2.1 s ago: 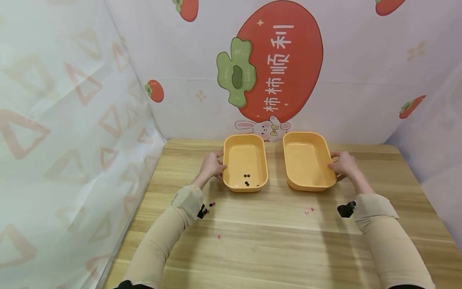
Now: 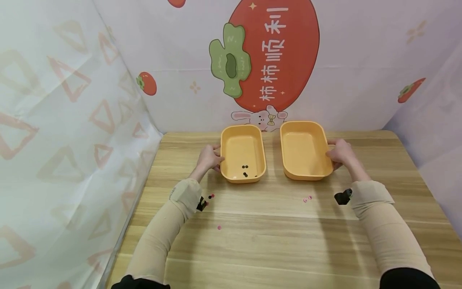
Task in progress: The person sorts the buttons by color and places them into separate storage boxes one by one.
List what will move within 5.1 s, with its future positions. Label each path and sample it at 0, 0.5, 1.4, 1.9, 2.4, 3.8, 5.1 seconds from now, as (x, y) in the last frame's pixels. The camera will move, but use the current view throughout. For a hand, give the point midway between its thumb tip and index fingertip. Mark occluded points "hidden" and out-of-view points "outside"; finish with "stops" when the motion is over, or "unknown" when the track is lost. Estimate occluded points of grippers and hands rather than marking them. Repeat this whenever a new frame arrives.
small black button: (210, 197) (210, 197) (210, 197) (210, 197) (210, 196) (205, 188) (230, 157)
left hand: (223, 152) (220, 150) (206, 195) (210, 198) (211, 198) (204, 188) (231, 157)

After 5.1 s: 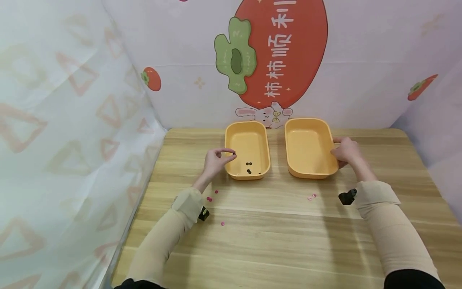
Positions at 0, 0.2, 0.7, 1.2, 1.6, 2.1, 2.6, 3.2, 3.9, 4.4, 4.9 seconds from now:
small pink button: (207, 199) (207, 199) (207, 199) (207, 199) (207, 199) (207, 199) (207, 199) (207, 199) (209, 197) (207, 197) (202, 187)
left hand: (236, 154) (237, 154) (241, 155) (237, 155) (230, 158) (219, 169) (206, 189) (207, 201) (208, 200) (206, 198) (203, 188)

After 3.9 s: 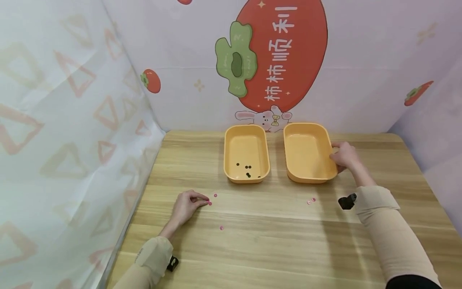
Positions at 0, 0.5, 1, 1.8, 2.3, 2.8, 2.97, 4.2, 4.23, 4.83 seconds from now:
small pink button: (208, 201) (206, 200) (202, 190) (225, 168) (262, 153) (285, 152) (289, 150) (300, 170) stops
left hand: (207, 203) (206, 201) (202, 191) (225, 168) (263, 155) (286, 153) (291, 152) (306, 157) (306, 157) (274, 162)

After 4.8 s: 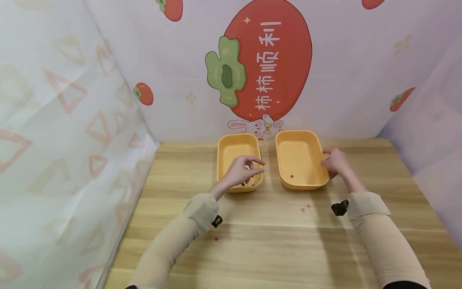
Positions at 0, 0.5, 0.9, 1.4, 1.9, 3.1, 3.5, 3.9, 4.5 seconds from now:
small pink button: (209, 205) (209, 205) (209, 205) (211, 204) (212, 204) (208, 191) (207, 179) (224, 173) (260, 163)
left hand: (266, 169) (225, 178) (208, 198) (211, 206) (212, 206) (208, 193) (209, 182) (226, 175) (262, 165)

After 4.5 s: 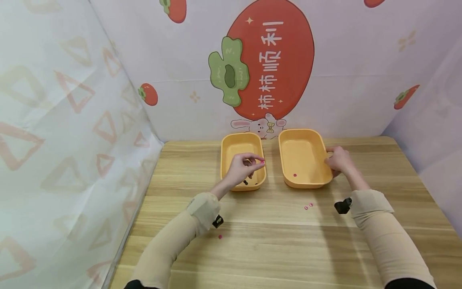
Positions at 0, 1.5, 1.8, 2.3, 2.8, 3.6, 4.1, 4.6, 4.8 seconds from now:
small pink button: (263, 161) (290, 173) stops
small pink button: (208, 211) (208, 211) (208, 211) (208, 211) (208, 211) (208, 212) (210, 211) (213, 203) (214, 198)
left hand: (265, 163) (297, 162) (286, 165) (244, 169) (210, 189) (210, 213) (210, 213) (212, 205) (213, 201)

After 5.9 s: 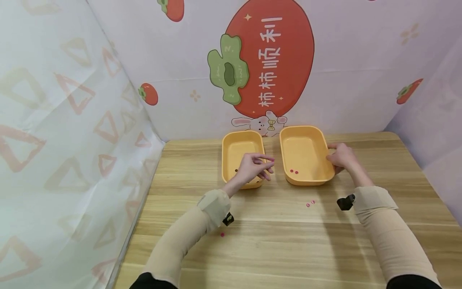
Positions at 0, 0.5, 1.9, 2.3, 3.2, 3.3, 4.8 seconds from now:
small pink button: (273, 161) (294, 160) (293, 175) stops
left hand: (275, 162) (296, 160) (299, 164) (297, 166) (219, 218) (223, 226) (226, 230)

